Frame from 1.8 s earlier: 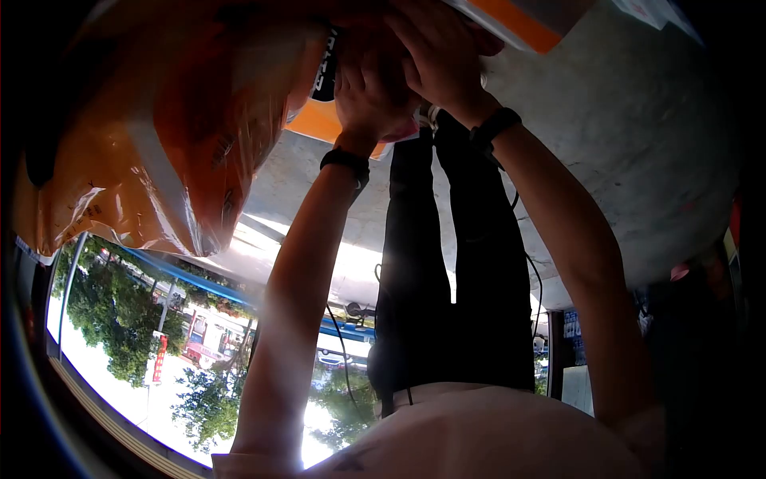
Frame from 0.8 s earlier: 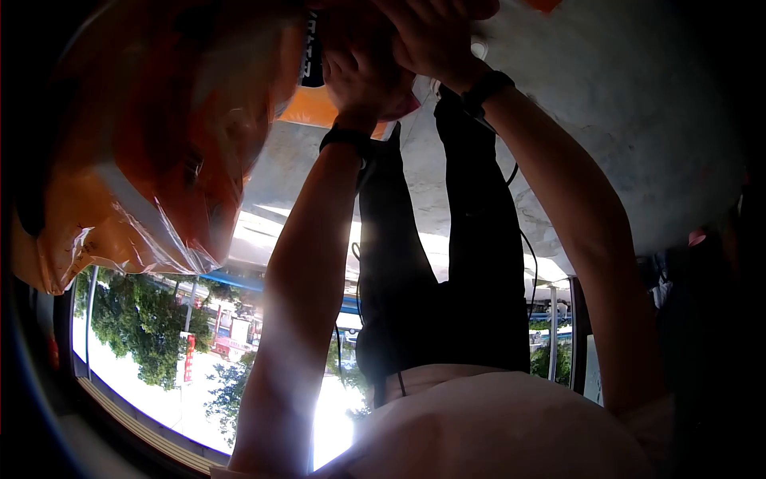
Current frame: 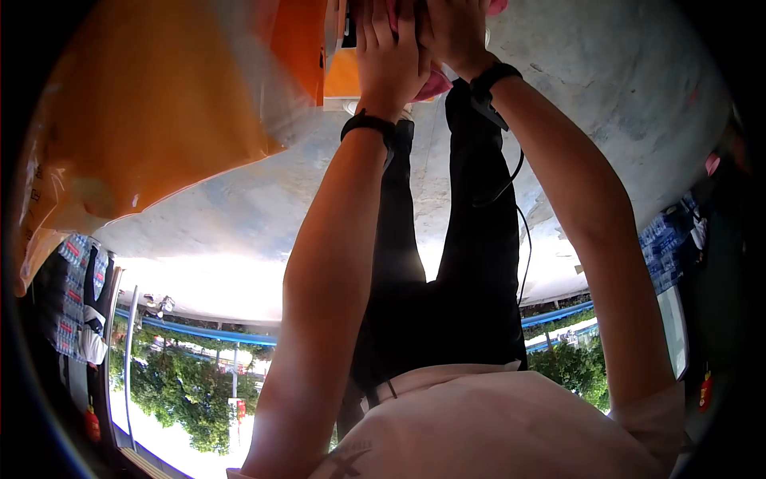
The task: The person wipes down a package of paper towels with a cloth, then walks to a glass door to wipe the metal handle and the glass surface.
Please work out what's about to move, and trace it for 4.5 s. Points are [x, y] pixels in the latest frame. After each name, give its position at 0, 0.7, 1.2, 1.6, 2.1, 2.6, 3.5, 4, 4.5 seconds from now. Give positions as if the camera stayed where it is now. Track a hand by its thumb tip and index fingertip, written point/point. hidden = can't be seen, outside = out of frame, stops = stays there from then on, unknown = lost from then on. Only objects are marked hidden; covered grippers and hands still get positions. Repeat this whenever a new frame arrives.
pink cloth: [416, 22] outside [413, 16] [352, 113] [366, 64] [353, 49] [264, 84] [268, 83] [261, 79]
left hand: [424, 33]/outside [421, 65]/[409, 23] [428, 66]/[418, 19] [379, 86]/[402, 42] [343, 94]/[371, 66] [343, 92]/[367, 65] [211, 104]/[230, 99] [222, 126]/[235, 94] [230, 127]/[238, 90]
right hand: [420, 3]/outside [417, 33]/outside [426, 27]/outside [404, 57]/[441, 46] [370, 72]/[400, 63] [350, 74]/[369, 56] [230, 91]/[257, 86] [245, 112]/[279, 99] [250, 105]/[276, 84]

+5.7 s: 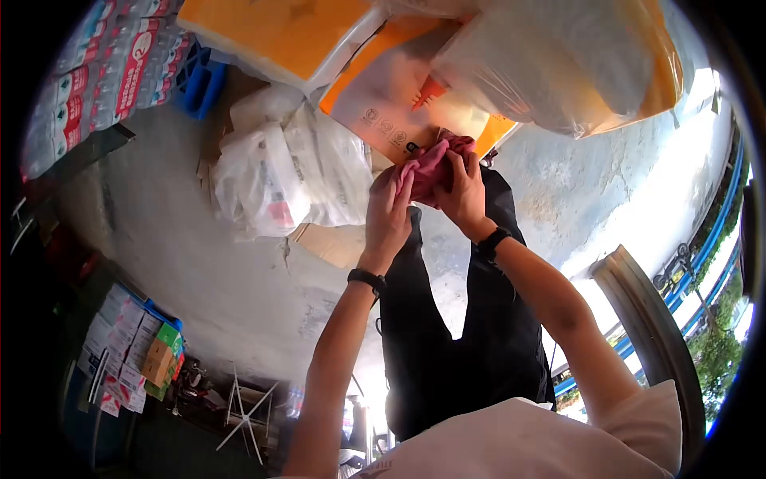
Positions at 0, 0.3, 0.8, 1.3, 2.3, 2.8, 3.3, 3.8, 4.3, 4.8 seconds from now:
pink cloth: [431, 165] [364, 96] [409, 113] [451, 147] [526, 97] [453, 110] [454, 112] [477, 144] [538, 89] [576, 13]
left hand: [406, 193]/[417, 160] [371, 127]/[334, 89] [431, 139]/[432, 101] [475, 175]/[473, 145] [531, 124]/[483, 58] [443, 116]/[410, 102] [435, 119]/[405, 111] [487, 156]/[461, 163] [571, 92]/[551, 101] [585, 18]/[584, 23]
right hand: [439, 181]/[446, 147] [392, 119]/[381, 77] [435, 137]/[446, 103] [480, 176]/[489, 143] [529, 177]/[541, 122] [478, 150]/[453, 121] [477, 152]/[453, 125] [516, 154]/[489, 149] [575, 88]/[555, 67] outside

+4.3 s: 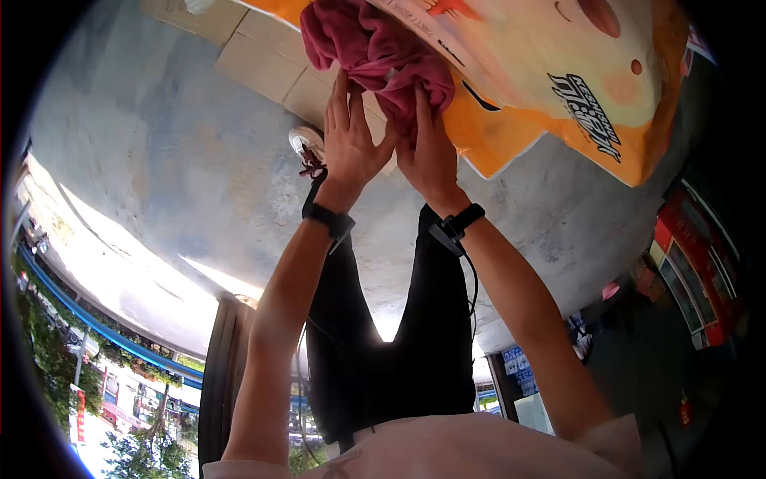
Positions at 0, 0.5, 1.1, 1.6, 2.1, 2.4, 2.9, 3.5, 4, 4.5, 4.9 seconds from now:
pink cloth: [377, 57] [508, 127] [538, 119] [402, 157] [205, 20] [227, 6] [233, 1] outside [264, 5] [355, 59] [471, 161]
left hand: [389, 114]/[364, 74] [503, 147]/[497, 138] [535, 132]/[546, 106] [352, 182]/[348, 151] [193, 71]/[185, 66] [226, 22]/[216, 25] [223, 10]/[221, 2] [258, 18]/[257, 14] [270, 24]/[272, 15] [346, 71]/[361, 64] [423, 127]/[437, 129]
right hand: [397, 123]/[419, 77] [535, 153]/[546, 120] [544, 131]/[561, 100] [435, 192]/[434, 152] outside outside outside outside outside [390, 64]/[365, 37] [504, 186]/[498, 157]

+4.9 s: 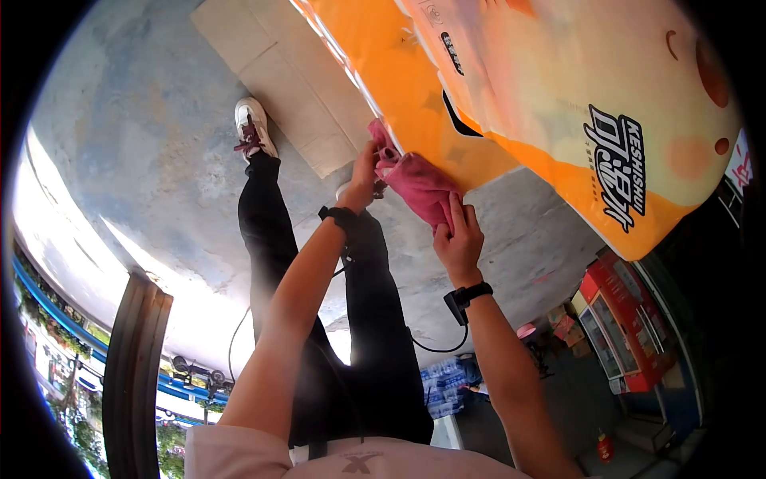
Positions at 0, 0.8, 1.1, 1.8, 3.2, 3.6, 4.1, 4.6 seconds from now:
pink cloth: [419, 186] [310, 253] [224, 379] hidden hidden hidden hidden hidden
left hand: [376, 137]/[390, 144] [254, 160]/[247, 164] [137, 350]/[137, 293] unknown
right hand: [449, 220]/[451, 189] [391, 311]/[406, 273] [401, 455]/[427, 440] unknown

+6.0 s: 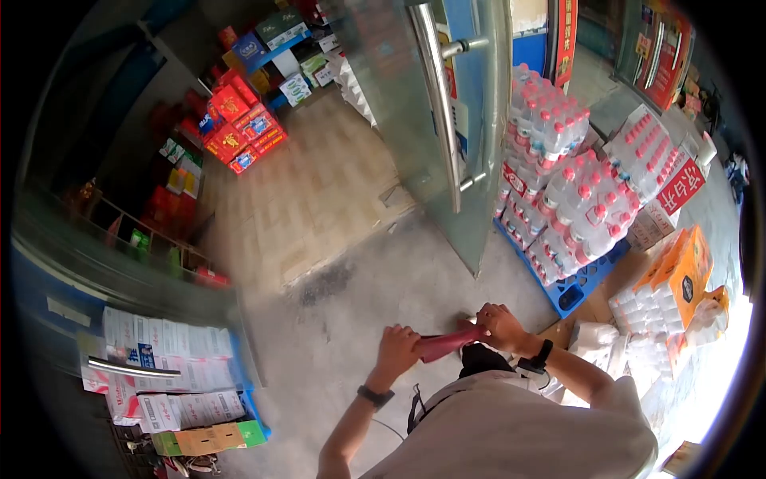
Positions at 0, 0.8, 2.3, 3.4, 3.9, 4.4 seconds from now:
pink cloth: [448, 342] [441, 40] [453, 152] [455, 95] [459, 113] [464, 126]
left hand: [417, 342]/[416, 338] [425, 20]/[424, 10] [460, 152]/[441, 138] [442, 91]/[441, 78] [458, 109]/[458, 111] [456, 133]/[457, 126]
right hand: [477, 335]/[477, 325] [446, 44]/[455, 23] [458, 161]/[468, 157] [448, 97]/[461, 90] [444, 114]/[453, 106] [446, 122]/[452, 111]

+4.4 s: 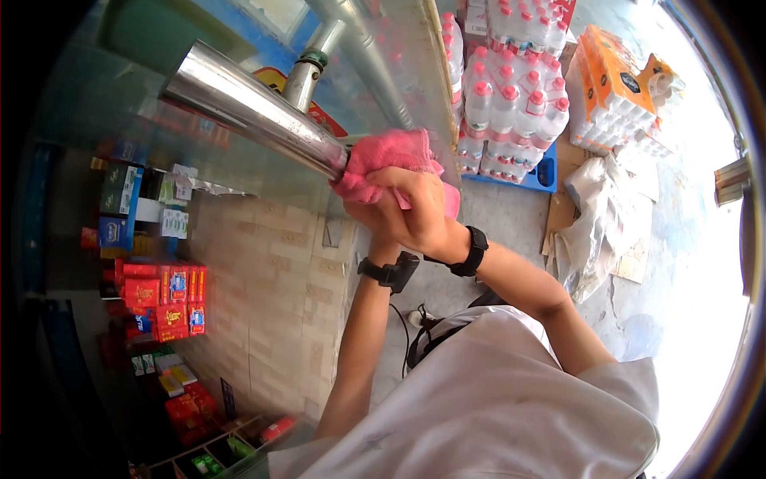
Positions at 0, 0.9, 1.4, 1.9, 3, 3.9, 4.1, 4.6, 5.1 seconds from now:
pink cloth: [389, 164] [384, 173] [379, 167] [399, 253] [241, 191] [161, 166] [153, 158] [169, 122] [183, 104]
left hand: [379, 174]/[366, 160] [384, 165]/[375, 142] [387, 172]/[382, 160] [404, 258]/[395, 244] [235, 210]/[233, 217] [150, 183]/[154, 176] [148, 176]/[150, 168] [154, 170]/[150, 128] [157, 162]/[152, 111]
right hand: [375, 188]/[376, 173] [379, 200]/[381, 187] [383, 180]/[381, 165] [405, 261]/[408, 254] [250, 196]/[238, 183] [169, 181]/[151, 166] [162, 178]/[141, 161] [190, 127]/[173, 98] [205, 128]/[200, 90]

